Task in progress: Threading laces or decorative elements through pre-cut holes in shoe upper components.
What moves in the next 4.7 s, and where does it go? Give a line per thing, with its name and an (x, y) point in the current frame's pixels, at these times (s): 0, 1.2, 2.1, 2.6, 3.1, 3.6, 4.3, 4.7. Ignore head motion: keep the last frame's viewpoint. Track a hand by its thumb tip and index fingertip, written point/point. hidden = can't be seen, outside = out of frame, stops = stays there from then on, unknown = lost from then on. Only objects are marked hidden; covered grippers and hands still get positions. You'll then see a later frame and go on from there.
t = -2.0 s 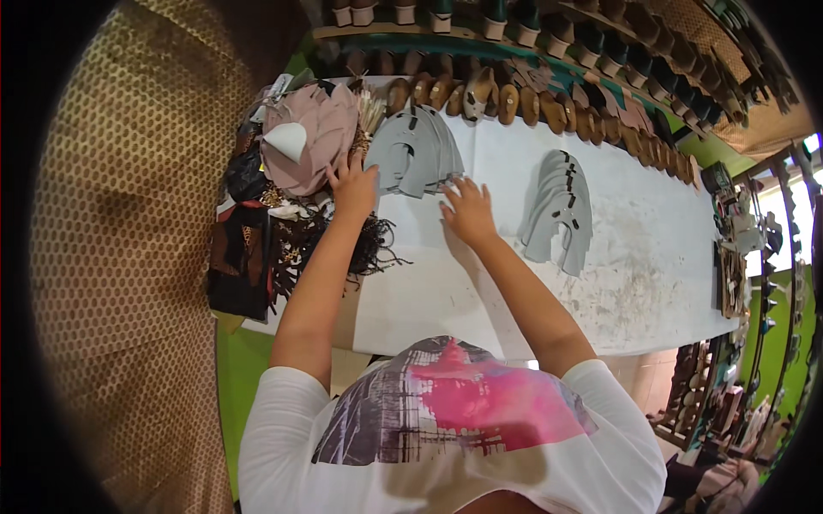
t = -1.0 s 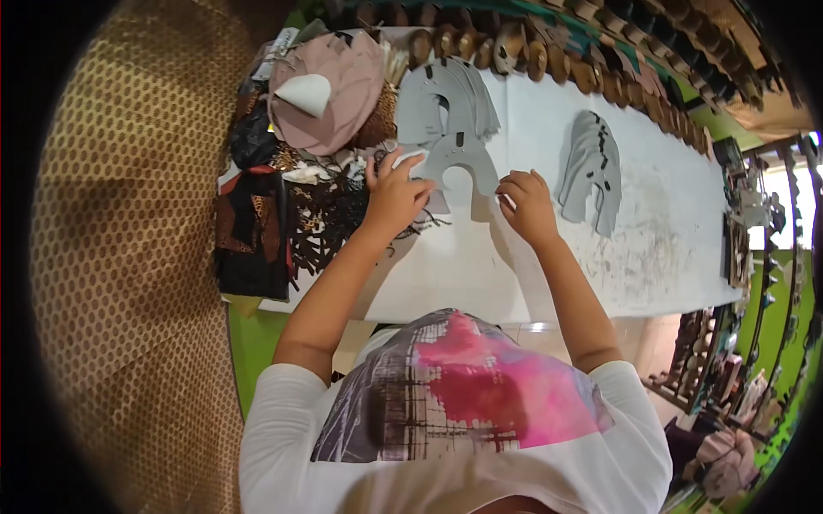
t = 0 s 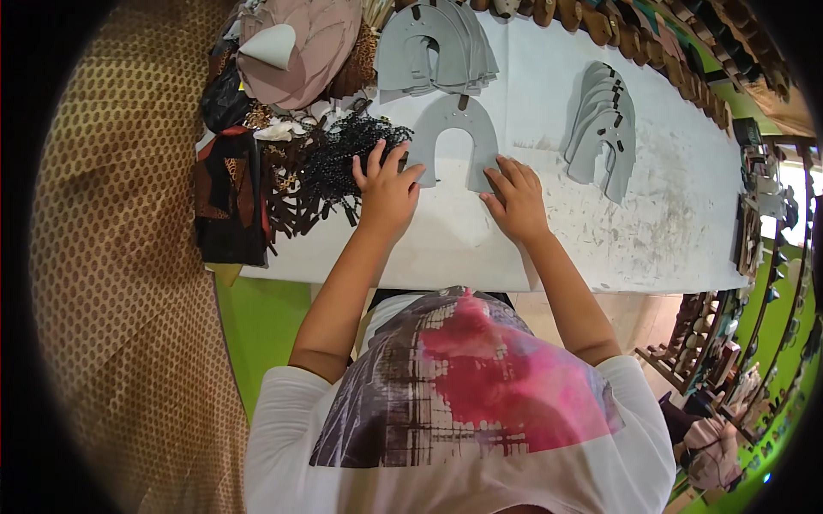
short dark brown strip: hidden hidden hidden hidden hidden hidden (328, 171) (437, 179)
left hand: (412, 186)/(420, 170) (436, 184)/(429, 158) (437, 168)/(437, 140) (446, 161)/(446, 133) (448, 167)/(441, 136) (354, 227)/(340, 197) (321, 175)/(328, 170) (429, 173)/(428, 170)
right hand: (486, 196)/(489, 171) (482, 192)/(482, 175) (477, 188)/(480, 165) (455, 160)/(473, 135) (456, 162)/(473, 134) (328, 165)/(326, 150) (348, 172)/(335, 163) (443, 185)/(448, 168)

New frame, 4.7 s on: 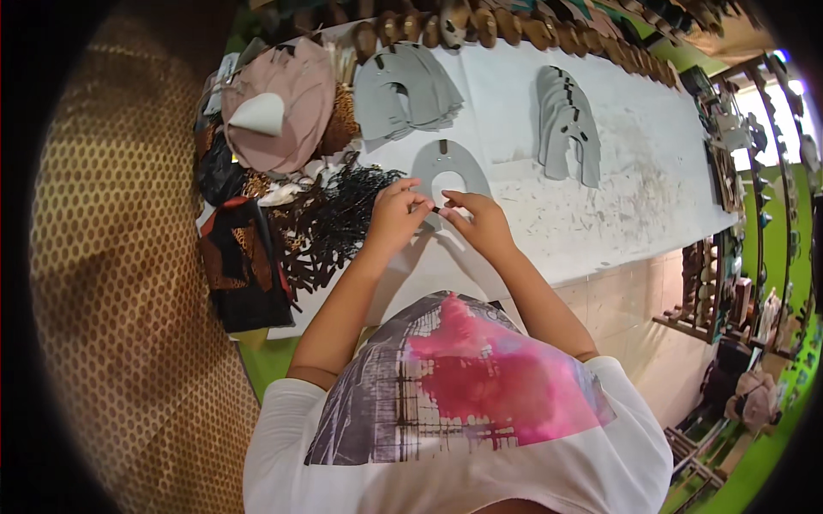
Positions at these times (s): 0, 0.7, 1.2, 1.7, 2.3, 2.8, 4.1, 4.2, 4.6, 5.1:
grey U-shaped shoe upper: (446, 162) (443, 160) (449, 164) (449, 159) (460, 170) (460, 172) (459, 161) (446, 162) stops
short dark brown strip: (436, 209) (454, 164) (449, 166) hidden hidden hidden (460, 172) (453, 166) stops
left hand: (428, 205)/(426, 203) (432, 172)/(421, 145) (437, 171)/(431, 158) (443, 168)/(430, 158) (450, 171)/(446, 167) (444, 168)/(440, 166) (452, 161)/(433, 165) (439, 156)/(424, 152) (425, 150)/(413, 144) (424, 161)/(409, 153)
right hand: (443, 213)/(444, 197) (459, 167)/(457, 165) (461, 177)/(457, 171) (461, 183)/(456, 174) (471, 189)/(468, 182) (471, 189)/(469, 185) (464, 186)/(462, 179) stops

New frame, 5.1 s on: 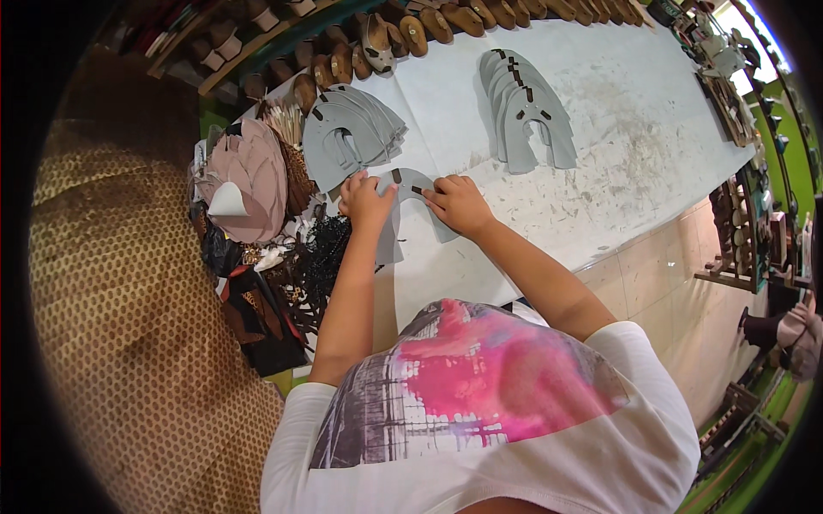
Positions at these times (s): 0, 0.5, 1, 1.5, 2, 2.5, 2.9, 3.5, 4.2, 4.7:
short dark brown strip: hidden hidden hidden hidden hidden hidden hidden hidden (359, 250) (398, 219)
left hand: (392, 189)/(378, 185) (394, 191)/(379, 182) (414, 207)/(410, 186) (415, 208)/(409, 185) (415, 207)/(403, 183) (420, 206)/(406, 183) (402, 257)/(382, 235) (306, 300)/(300, 295) (360, 255)/(355, 252) (400, 232)/(394, 224)
right hand: (430, 205)/(426, 195) (429, 205)/(423, 194) (428, 206)/(423, 193) (428, 206)/(424, 190) (428, 203)/(423, 187) (430, 201)/(422, 187) (433, 194)/(430, 186) (361, 249)/(351, 244) (359, 260)/(356, 247) (399, 219)/(400, 218)

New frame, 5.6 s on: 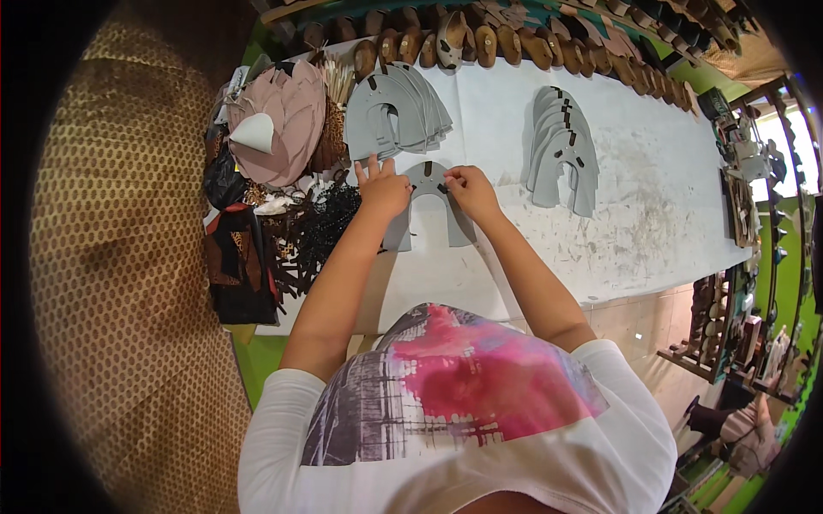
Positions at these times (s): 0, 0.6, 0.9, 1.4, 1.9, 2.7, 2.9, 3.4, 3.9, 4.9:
short dark brown strip: (413, 188) (414, 187) (417, 188) (418, 187) (420, 186) (419, 188) (422, 186) (420, 187) (423, 187) (435, 185)
left hand: (409, 191)/(403, 189) (411, 192)/(406, 190) (412, 192)/(409, 190) (412, 204)/(416, 190) (419, 214)/(414, 191) stops
right hand: (447, 180)/(448, 176) (426, 179)/(430, 164) (419, 190)/(432, 182) (416, 184)/(428, 183) (423, 179)/(425, 180) (425, 185)/(433, 177) (430, 182)/(437, 177) (441, 179)/(442, 177) (441, 175)/(444, 175) (423, 182)/(440, 179)

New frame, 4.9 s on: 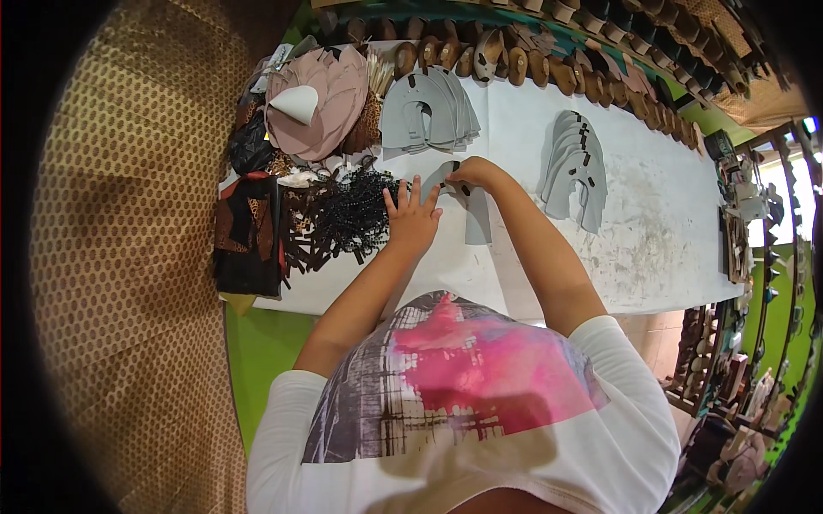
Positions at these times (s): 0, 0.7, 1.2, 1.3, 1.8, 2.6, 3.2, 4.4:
grey U-shaped shoe upper: (453, 179) (449, 183) (446, 180) (447, 181) (447, 181) (445, 181) (575, 180) (580, 166)
short dark brown strip: (465, 190) (464, 189) (463, 183) (463, 183) (462, 184) (460, 184) (595, 190) (591, 172)
short dark brown strip: (450, 188) (434, 185) hidden hidden hidden (430, 184) (568, 178) hidden
left hand: (436, 211)/(434, 186) (421, 192)/(418, 183) (427, 191)/(426, 173) (437, 203)/(437, 180) (442, 207)/(432, 181) (418, 193)/(411, 191) (543, 181)/(532, 180) (383, 148)/(385, 145)
right hand: (439, 183)/(455, 183) (472, 190)/(478, 188) (466, 196)/(469, 176) (454, 211)/(460, 187) (449, 208)/(456, 183) (471, 197)/(470, 194) (587, 204)/(586, 191) (448, 144)/(445, 144)

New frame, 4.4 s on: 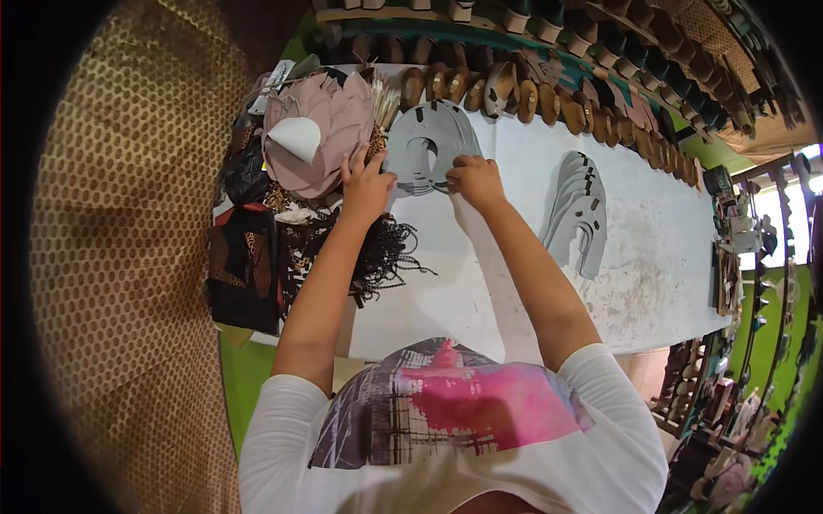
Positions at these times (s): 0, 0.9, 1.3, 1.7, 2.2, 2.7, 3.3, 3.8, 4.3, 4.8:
grey U-shaped shoe upper: (422, 128) (427, 144) (459, 242) stops
left hand: (389, 183)/(390, 181) (393, 178)/(392, 175) (425, 294)/(422, 286) (453, 260)/(450, 231) (448, 255)/(446, 227) (449, 254)/(448, 226) (408, 278)/(408, 261) (318, 274)/(320, 268) (323, 239)/(326, 241) (366, 243)/(363, 241)
right hand: (456, 183)/(452, 182) (479, 185)/(478, 181) (493, 297)/(494, 285) (460, 260)/(469, 234) (445, 250)/(461, 220) (449, 254)/(461, 222) (430, 251)/(447, 223) (318, 233)/(312, 229) (334, 245)/(335, 240) (384, 253)/(387, 238)

